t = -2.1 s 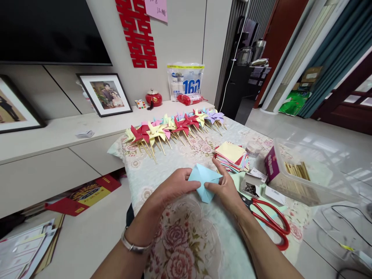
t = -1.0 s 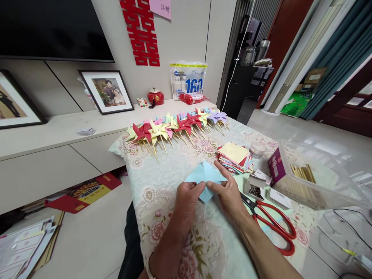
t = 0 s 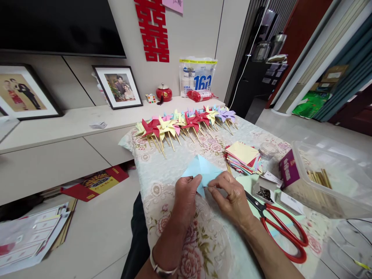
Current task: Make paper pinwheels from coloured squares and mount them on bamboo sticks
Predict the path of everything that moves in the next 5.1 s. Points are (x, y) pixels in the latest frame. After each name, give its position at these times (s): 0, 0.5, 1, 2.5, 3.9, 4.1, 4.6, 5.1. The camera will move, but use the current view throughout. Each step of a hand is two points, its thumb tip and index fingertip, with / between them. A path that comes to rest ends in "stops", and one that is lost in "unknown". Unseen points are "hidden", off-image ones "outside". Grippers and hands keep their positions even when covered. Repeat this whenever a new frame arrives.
light blue paper pinwheel: (202, 173) (207, 174) (208, 175) (210, 181) (223, 176) (222, 177) (216, 179) (200, 174)
left hand: (205, 175)/(203, 180) (209, 179)/(208, 184) (212, 180)/(211, 181) (212, 184)/(211, 189) (210, 170)/(211, 174) (223, 180)/(221, 179) (217, 179)/(213, 178) (201, 174)/(199, 173)
right hand: (212, 187)/(209, 189) (214, 184)/(215, 190) (216, 183)/(217, 190) (220, 176)/(219, 163) (224, 178)/(230, 157) (223, 177)/(229, 158) (218, 179)/(221, 161) (215, 185)/(208, 185)

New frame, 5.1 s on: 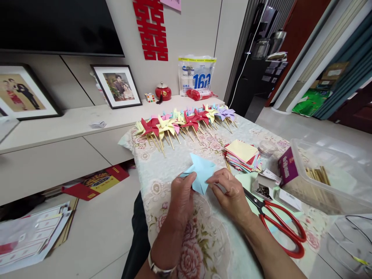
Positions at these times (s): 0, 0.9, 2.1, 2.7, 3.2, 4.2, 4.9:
light blue paper pinwheel: (199, 172) (206, 176) (209, 178) (210, 180) (212, 187) (220, 175) (217, 175)
left hand: (199, 172)/(198, 171) (205, 177)/(202, 179) (210, 180)/(207, 182) (209, 181)/(205, 182) (210, 187)/(207, 186) (218, 172)/(214, 172) (222, 177)/(220, 174)
right hand: (214, 183)/(207, 183) (213, 183)/(214, 189) (215, 183)/(214, 188) (220, 175)/(221, 161) (214, 189)/(214, 161) unknown

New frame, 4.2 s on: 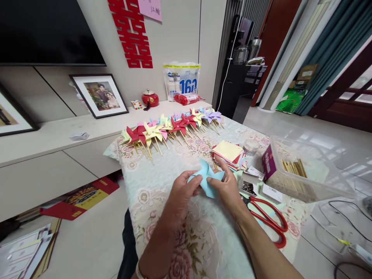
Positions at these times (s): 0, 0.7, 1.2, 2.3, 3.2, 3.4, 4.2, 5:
light blue paper pinwheel: (206, 177) (202, 177) (191, 177) (192, 178) (194, 179) (194, 179) (192, 180) (194, 182)
left hand: (203, 175)/(200, 175) (206, 179)/(205, 176) (192, 176)/(191, 178) (194, 180)/(191, 184) (195, 182)/(193, 185) (196, 182)/(192, 186) (193, 181)/(193, 184) (195, 182)/(194, 182)

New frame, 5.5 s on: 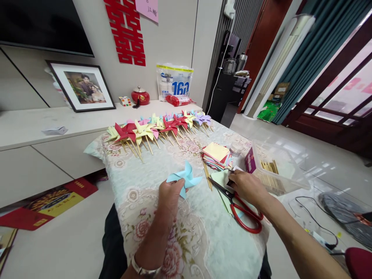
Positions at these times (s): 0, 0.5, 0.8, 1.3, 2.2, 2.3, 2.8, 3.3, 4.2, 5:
light blue paper pinwheel: (185, 179) (186, 179) (186, 179) (186, 179) (186, 179) (186, 179) (186, 179) (186, 179) (185, 178) (175, 174)
left hand: (186, 179)/(185, 180) (186, 179)/(186, 179) (186, 180)/(187, 180) (186, 180)/(187, 180) (186, 181)/(187, 180) (186, 182)/(187, 180) (186, 182)/(187, 181) (186, 181)/(187, 181) (185, 179)/(186, 179) (175, 175)/(176, 176)
right hand: (236, 182)/(234, 186) (236, 180)/(233, 184) (241, 181)/(235, 184) (238, 181)/(235, 186) (239, 181)/(234, 186) (240, 181)/(235, 187) (239, 180)/(235, 186) (239, 179)/(233, 182) (221, 175)/(224, 181) (190, 181)/(192, 184)

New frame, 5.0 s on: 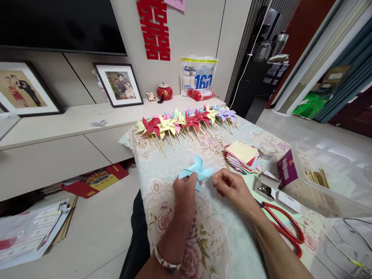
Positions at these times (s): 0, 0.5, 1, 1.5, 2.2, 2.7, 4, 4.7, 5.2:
light blue paper pinwheel: (196, 172) (191, 170) (188, 169) (197, 172) (207, 176) stops
left hand: (197, 173)/(197, 174) (193, 170)/(192, 170) (191, 169)/(189, 170) (198, 173)/(196, 178) (209, 178)/(209, 182) (210, 179)/(209, 182) stops
right hand: (213, 182)/(214, 186) (196, 224)/(192, 230) (196, 223)/(196, 229) (206, 198)/(206, 205) (212, 180)/(212, 185) (212, 179)/(212, 182) (213, 179)/(214, 184) (212, 179)/(218, 160) (212, 179)/(216, 166)

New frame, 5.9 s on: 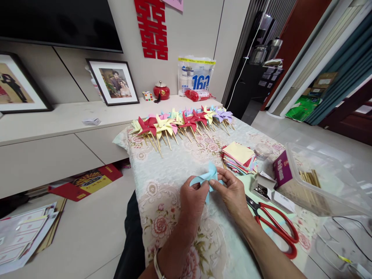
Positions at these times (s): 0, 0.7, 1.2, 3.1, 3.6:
light blue paper pinwheel: (207, 177) (209, 179) (205, 178) (204, 176) (197, 173)
bamboo stick: hidden hidden hidden (295, 143) (208, 199)
left hand: (209, 182)/(207, 183) (212, 183)/(208, 184) (208, 178)/(205, 178) (206, 177)/(203, 177) (199, 172)/(197, 171)
right hand: (210, 180)/(212, 169) (210, 180)/(212, 169) (221, 177)/(222, 166) (298, 157)/(300, 161) (204, 196)/(210, 200)

